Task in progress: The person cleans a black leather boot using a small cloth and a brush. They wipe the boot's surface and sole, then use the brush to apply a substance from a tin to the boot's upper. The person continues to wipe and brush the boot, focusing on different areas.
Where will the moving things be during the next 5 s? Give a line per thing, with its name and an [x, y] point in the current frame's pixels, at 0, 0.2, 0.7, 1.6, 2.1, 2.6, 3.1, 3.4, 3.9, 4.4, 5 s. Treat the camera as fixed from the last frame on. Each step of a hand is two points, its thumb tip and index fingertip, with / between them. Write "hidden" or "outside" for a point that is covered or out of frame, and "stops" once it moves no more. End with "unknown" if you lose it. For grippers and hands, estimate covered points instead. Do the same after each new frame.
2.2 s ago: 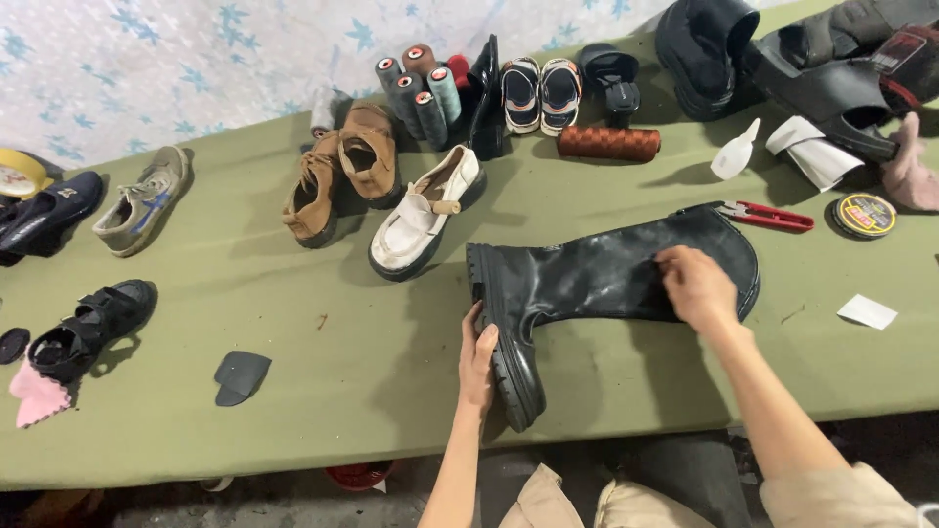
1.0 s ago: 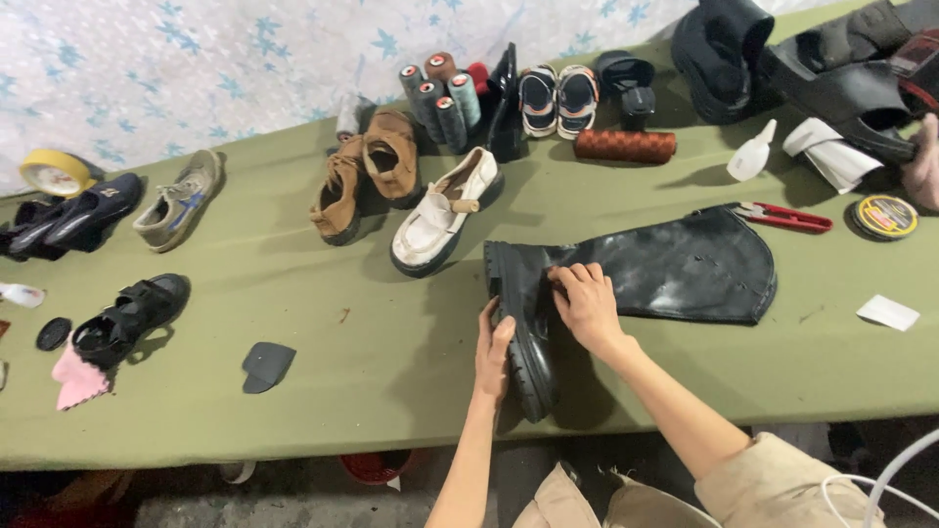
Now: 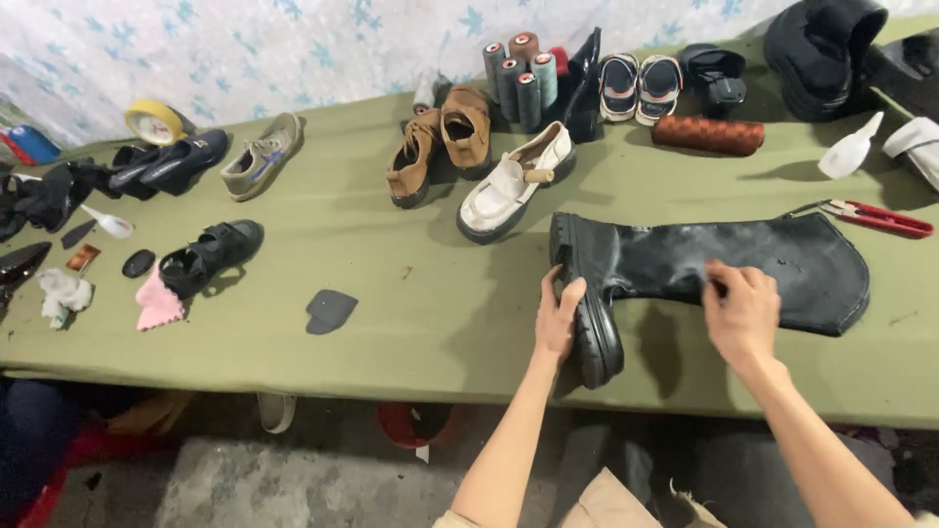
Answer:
tall black leather boot: [675, 264] [671, 256] [679, 259] [675, 255] [687, 259] stops
small orange-brown polishing brush: [716, 279] [668, 263] [756, 269] [684, 260] [636, 246] [744, 257] [603, 226] [713, 239] [820, 245] [852, 247] [846, 252]
left hand: [577, 283]/[563, 266] [578, 281]/[564, 266] [581, 280]/[569, 265] [587, 278]/[564, 263] [589, 277]/[566, 262] [582, 280]/[568, 265] [588, 274]/[566, 260] [585, 274]/[563, 262] [584, 258]/[543, 256] [588, 288]/[580, 228] [596, 291]/[574, 222]
right hand: [709, 286]/[707, 273] [672, 271]/[667, 262] [759, 276]/[752, 267] [692, 267]/[687, 260] [644, 258]/[639, 241] [748, 265]/[740, 258] [615, 236]/[616, 230] [720, 247]/[724, 240] [826, 253]/[826, 248] [851, 250]/[853, 254] [845, 258]/[846, 256]

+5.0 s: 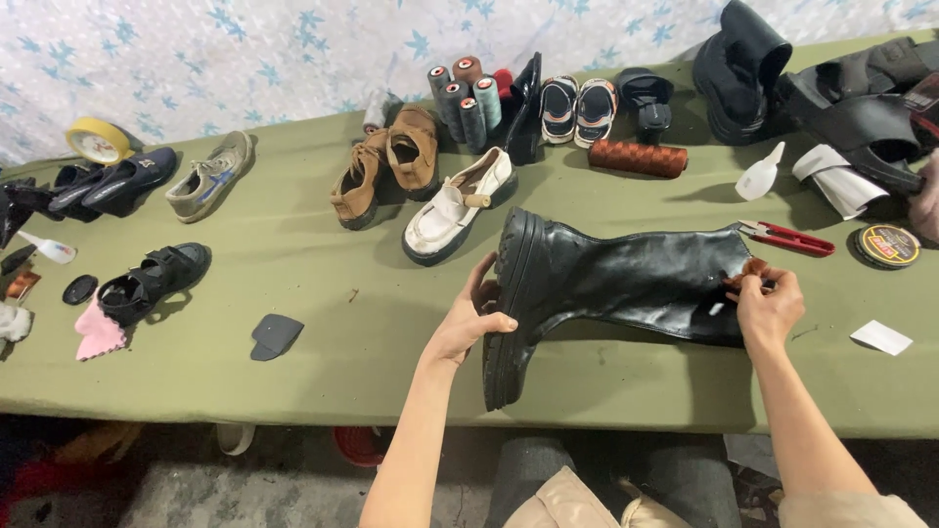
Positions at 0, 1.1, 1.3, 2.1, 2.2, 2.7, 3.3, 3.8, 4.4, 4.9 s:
tall black leather boot: [609, 282] [570, 272] [563, 267] [557, 274] [555, 270] [557, 267] [558, 266] [550, 270] [552, 274] [561, 268]
small orange-brown polishing brush: [753, 273] [725, 272] stops
dusty mauve cloth: [927, 205] [927, 205] [927, 205] [806, 200] [789, 199] [476, 255] [512, 257] [592, 262] [637, 280] [546, 271]
left hand: [513, 321]/[498, 252] [475, 289]/[456, 295] [470, 296]/[464, 304] [468, 291]/[443, 298] [468, 287]/[443, 296] stops
right hand: [753, 278]/[756, 275] [752, 252]/[753, 250] [848, 220]/[854, 213] unknown

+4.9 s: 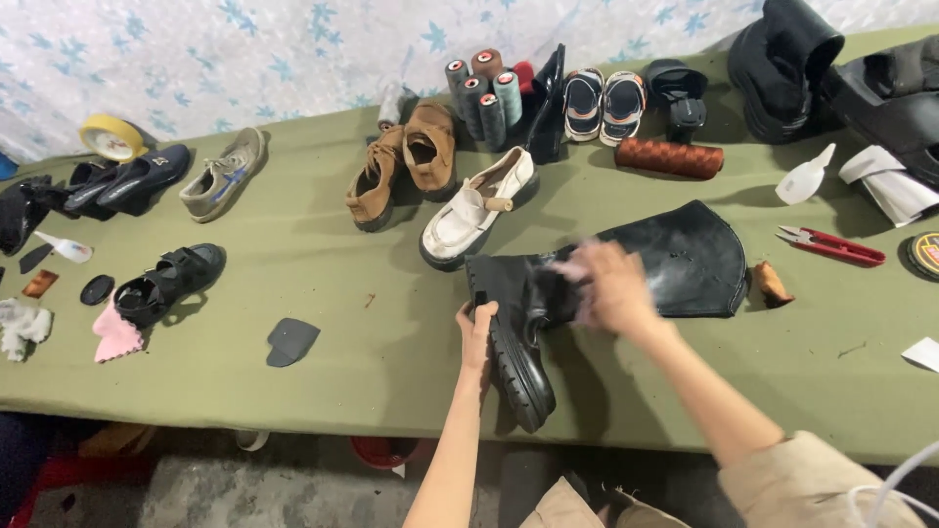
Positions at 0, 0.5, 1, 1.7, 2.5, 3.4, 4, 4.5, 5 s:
dusty mauve cloth: [578, 282] [569, 254] [727, 229] [737, 246] [728, 225] [519, 263] [524, 326] [542, 363] [657, 335]
right hand: [582, 285]/[566, 257] [584, 287]/[561, 261] [715, 258]/[720, 212] [723, 287]/[724, 233] [695, 283]/[728, 215] [537, 299]/[513, 257] [549, 368]/[511, 326] [568, 423]/[534, 372] [651, 306]/[638, 282]

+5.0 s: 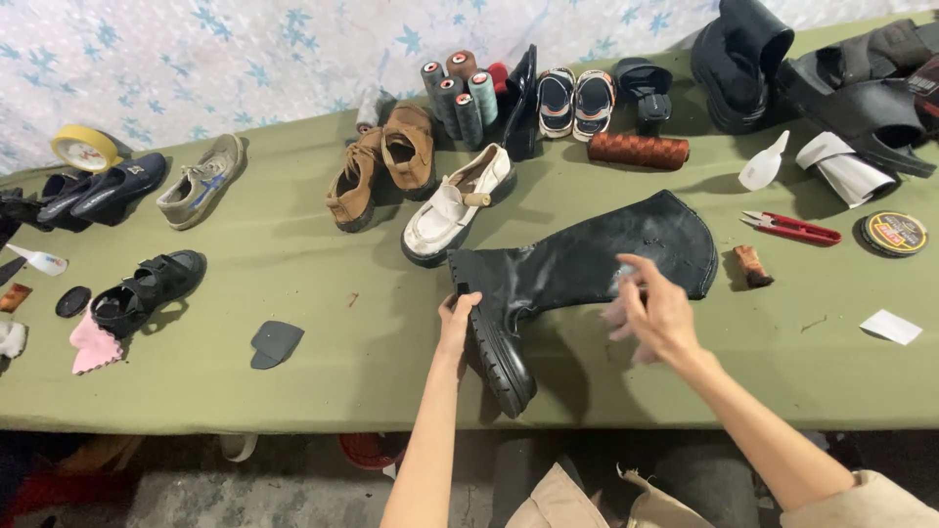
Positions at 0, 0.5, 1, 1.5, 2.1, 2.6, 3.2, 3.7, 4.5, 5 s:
tall black leather boot: [569, 267] [597, 231] [638, 125] [594, 263] [574, 270] stops
dusty mauve cloth: [628, 311] [642, 333] [647, 327] [650, 327] [573, 278] [494, 306] [509, 314] [632, 360] [601, 387] [567, 304]
left hand: [483, 289]/[451, 296] [526, 251]/[474, 218] [589, 196]/[608, 64] [486, 348]/[534, 306] [462, 304]/[416, 299] [465, 298]/[428, 300] [479, 306]/[430, 304] [489, 308]/[429, 309] [498, 315]/[433, 315] [502, 316]/[437, 310]
right hand: [623, 286]/[611, 264] [660, 294]/[657, 280] [675, 293]/[661, 288] [679, 294]/[666, 286] [584, 244]/[582, 230] [460, 276]/[449, 267] [498, 300]/[472, 290] [592, 330]/[553, 325] [597, 361]/[585, 359] [577, 309]/[542, 294]

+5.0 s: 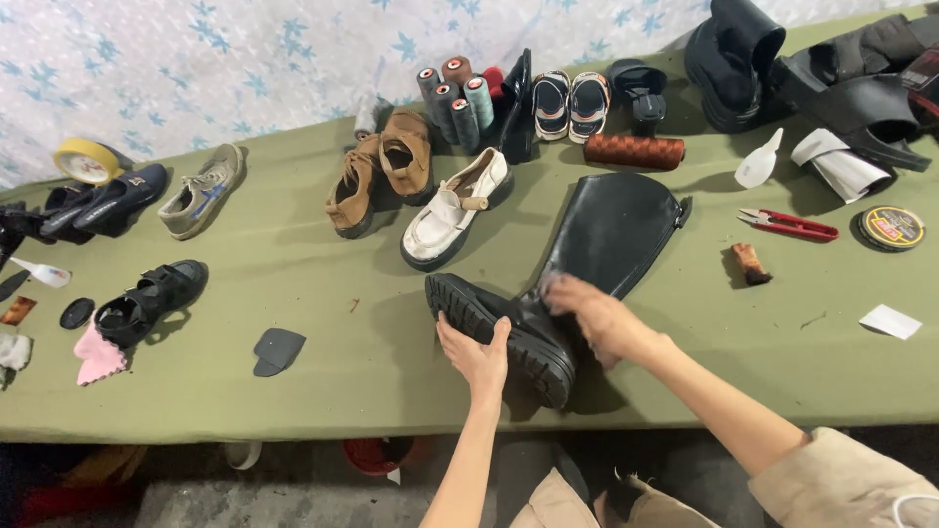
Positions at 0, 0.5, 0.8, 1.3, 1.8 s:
dusty mauve cloth: [572, 308] [602, 255] [637, 224] [590, 206] [647, 207]
right hand: [582, 313]/[547, 298] [609, 275]/[581, 251] [637, 250]/[617, 225] [586, 230]/[582, 204] [624, 219]/[660, 189]

